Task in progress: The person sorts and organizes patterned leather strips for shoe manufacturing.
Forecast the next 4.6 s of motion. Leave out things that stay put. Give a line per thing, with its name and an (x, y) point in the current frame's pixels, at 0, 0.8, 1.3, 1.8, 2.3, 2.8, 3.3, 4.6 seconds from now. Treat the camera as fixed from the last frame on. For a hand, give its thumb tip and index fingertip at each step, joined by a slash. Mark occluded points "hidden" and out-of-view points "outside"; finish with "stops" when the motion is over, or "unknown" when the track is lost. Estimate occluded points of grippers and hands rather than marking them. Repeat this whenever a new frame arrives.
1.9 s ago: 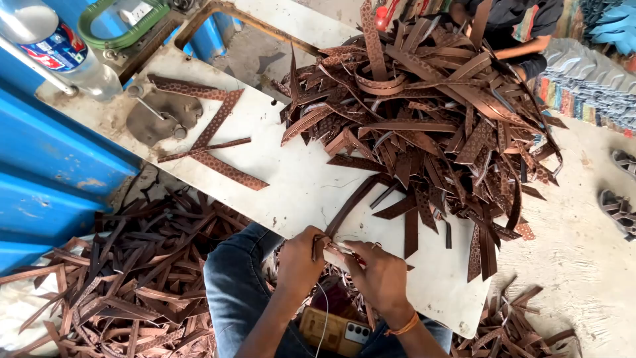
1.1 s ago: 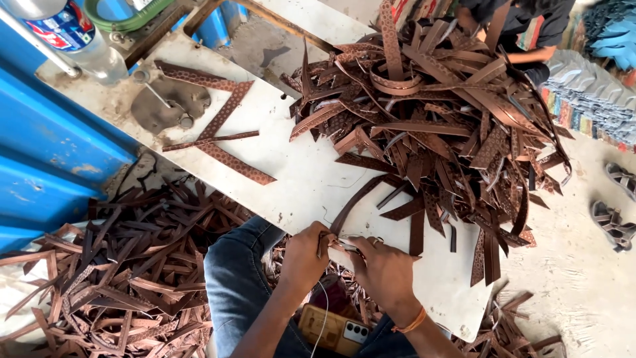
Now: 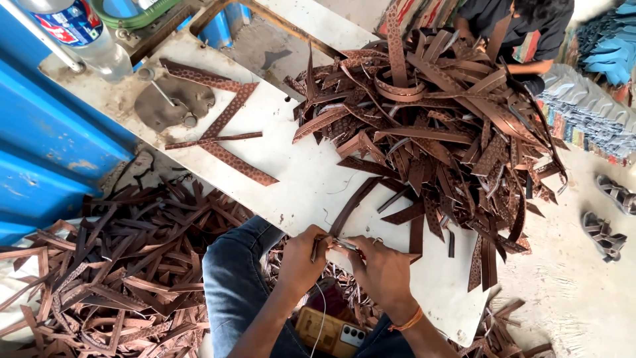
left hand: (328, 238)/(326, 238) (332, 247)/(328, 241) (336, 254)/(334, 255) (333, 254)/(333, 253) (328, 245)/(325, 243) (322, 238)/(323, 241) (324, 244)/(328, 244) (322, 230)/(320, 232)

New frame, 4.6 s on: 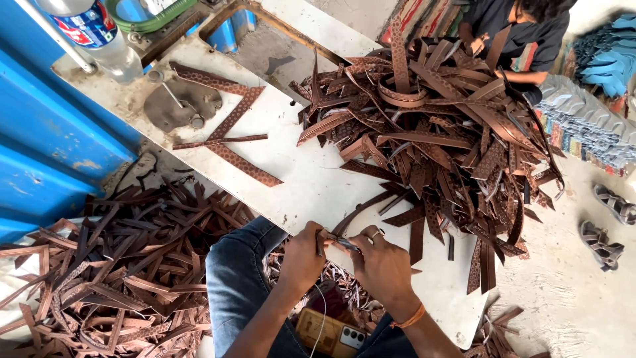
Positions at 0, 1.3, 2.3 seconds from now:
left hand: (325, 231)/(322, 233) (317, 243)/(313, 237) (311, 234)/(310, 236)
right hand: (354, 250)/(354, 242) (349, 253)/(348, 243) (341, 249)/(345, 241)

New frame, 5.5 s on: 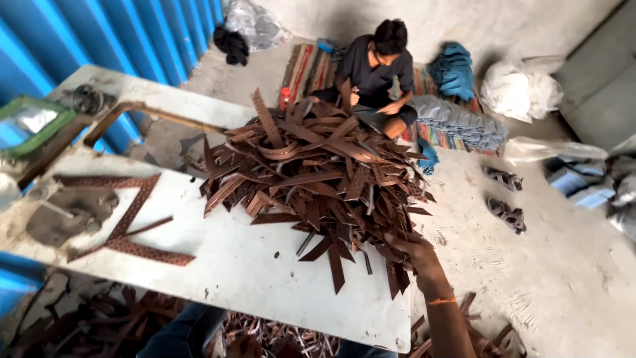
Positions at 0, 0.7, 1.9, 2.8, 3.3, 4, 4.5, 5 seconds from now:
small metal thread snips with red handle: hidden (390, 311) (283, 279) (286, 293) (276, 297) (260, 290) stops
brown leather sandal strap: (396, 259) (371, 278) (247, 271) (254, 276) stops
right hand: (389, 236)/(386, 241) (389, 291)/(393, 297) (270, 287)/(281, 276) (268, 300)/(278, 282) (270, 303)/(271, 286) (269, 298)/(265, 285) stops

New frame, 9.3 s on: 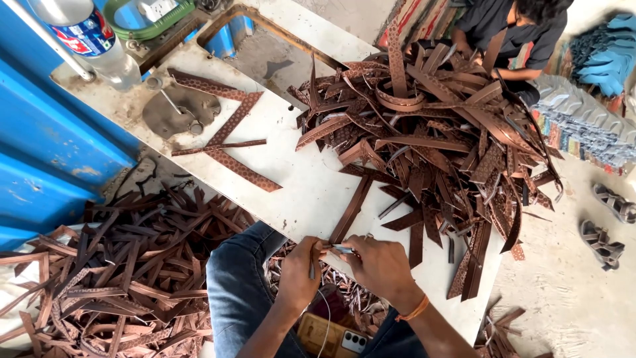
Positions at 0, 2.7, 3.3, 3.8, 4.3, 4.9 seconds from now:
small metal thread snips with red handle: (343, 250) (501, 277) (464, 224) (453, 233) hidden hidden
brown leather sandal strap: hidden hidden hidden (431, 190) (320, 233) (343, 246)
right hand: (344, 254)/(348, 245) (495, 269)/(498, 267) (462, 227)/(471, 212) (447, 231)/(449, 216) (371, 300)/(371, 291) (379, 274)/(378, 262)

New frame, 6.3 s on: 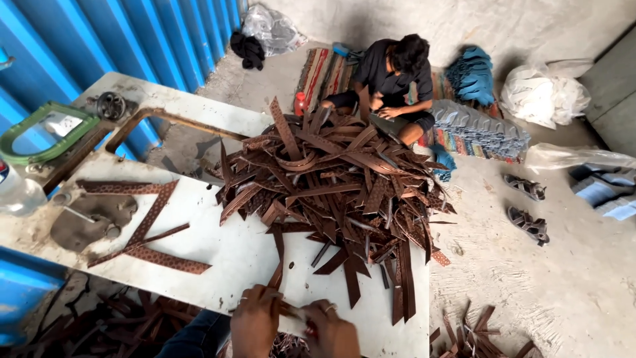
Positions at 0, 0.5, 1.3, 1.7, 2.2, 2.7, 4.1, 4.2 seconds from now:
small metal thread snips with red handle: (303, 320) (291, 318) (290, 305) (295, 308) (291, 303) (296, 310) stops
brown leather sandal strap: (276, 278) (278, 284) (282, 285) (284, 282) (282, 283) (287, 286) stops
left hand: (278, 300)/(273, 294) (271, 304)/(274, 301) (280, 305)/(277, 306) (273, 301)/(272, 300) (276, 317)/(275, 303) (275, 304)/(273, 304) (267, 301)/(265, 300) (270, 307)/(268, 300)
right hand: (310, 333)/(307, 314) (289, 328)/(292, 302) (293, 310)/(294, 302) (294, 311)/(295, 300) (294, 307)/(296, 301) (292, 313)/(295, 301) stops

